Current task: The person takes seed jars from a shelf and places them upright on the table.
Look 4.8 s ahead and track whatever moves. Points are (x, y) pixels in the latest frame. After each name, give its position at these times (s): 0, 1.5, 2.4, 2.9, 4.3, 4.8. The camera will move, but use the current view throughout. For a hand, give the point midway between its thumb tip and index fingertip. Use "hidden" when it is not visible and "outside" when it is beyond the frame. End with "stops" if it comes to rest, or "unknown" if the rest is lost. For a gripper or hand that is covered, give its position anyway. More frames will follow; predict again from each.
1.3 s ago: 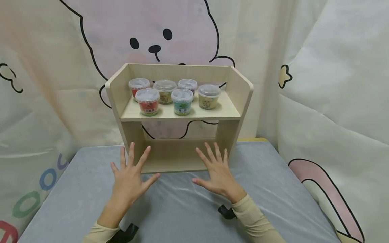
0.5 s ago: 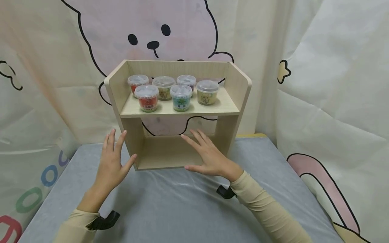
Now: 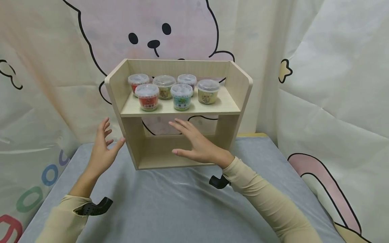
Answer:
red-label seed jar: (148, 97) (148, 97) (144, 100) (139, 112) (146, 159) (141, 167)
left hand: (118, 128) (125, 117) stops
right hand: (173, 137) (155, 90) (146, 92) (141, 104) (147, 157) (142, 167)

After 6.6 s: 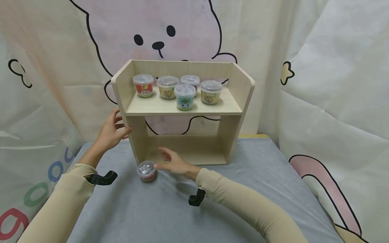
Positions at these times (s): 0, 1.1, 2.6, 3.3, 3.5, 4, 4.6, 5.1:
teal-label seed jar: (185, 97) (185, 97) (184, 97) (184, 99) (184, 100) (182, 101) (176, 111) (171, 119)
right hand: (158, 157) (174, 135) (193, 89) (188, 92) (188, 92) (188, 95) (181, 104) (177, 115)

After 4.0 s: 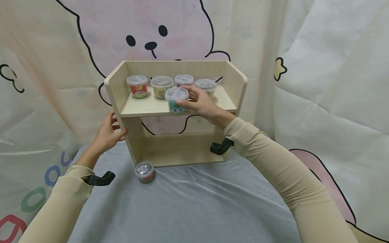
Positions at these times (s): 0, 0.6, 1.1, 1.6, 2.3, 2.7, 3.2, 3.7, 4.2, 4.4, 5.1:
teal-label seed jar: (177, 101) (171, 110) (167, 119) (168, 130) (163, 149) (162, 155) (162, 164) (163, 170) stops
right hand: (181, 94) (175, 104) (171, 114) (172, 127) (166, 147) (166, 153) (165, 163) (166, 169) (166, 171) (167, 171) (173, 156)

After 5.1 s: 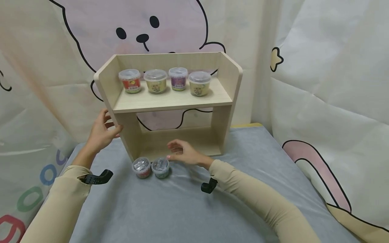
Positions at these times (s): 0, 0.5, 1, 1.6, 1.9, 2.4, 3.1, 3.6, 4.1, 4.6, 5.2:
yellow-label seed jar: (199, 84) (199, 84) (199, 84) (199, 84) (199, 84) (199, 84) (200, 83) (199, 86) (199, 86) (197, 89) (192, 100)
right hand: (170, 152) (173, 145) (177, 134) (190, 113) (204, 99) (214, 77) (209, 75) (205, 78) (202, 79) (200, 81) (196, 94)

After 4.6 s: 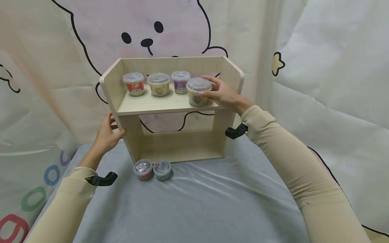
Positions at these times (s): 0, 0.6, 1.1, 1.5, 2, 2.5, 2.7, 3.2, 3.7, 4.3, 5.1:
yellow-label seed jar: (199, 92) (194, 103) (188, 116) (187, 127) (183, 137) (181, 145) (181, 148) (182, 157) (181, 166) stops
right hand: (202, 85) (198, 97) (192, 111) (191, 123) (187, 135) (186, 143) (185, 148) (186, 155) (185, 165) (186, 163) (187, 134)

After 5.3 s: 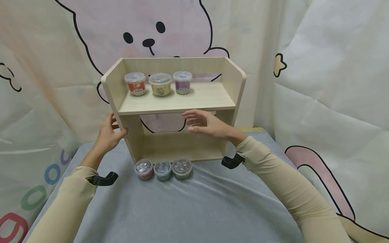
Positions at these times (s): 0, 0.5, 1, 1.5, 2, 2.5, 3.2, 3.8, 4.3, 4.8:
purple-label seed jar: (182, 82) (182, 82) (182, 82) (182, 83) (182, 83) (182, 84) (183, 85) (187, 84) (193, 88) (199, 93)
right hand: (189, 122) (191, 93) (193, 79) (190, 75) (188, 75) (187, 75) (185, 78) (190, 77) (196, 81) (202, 85)

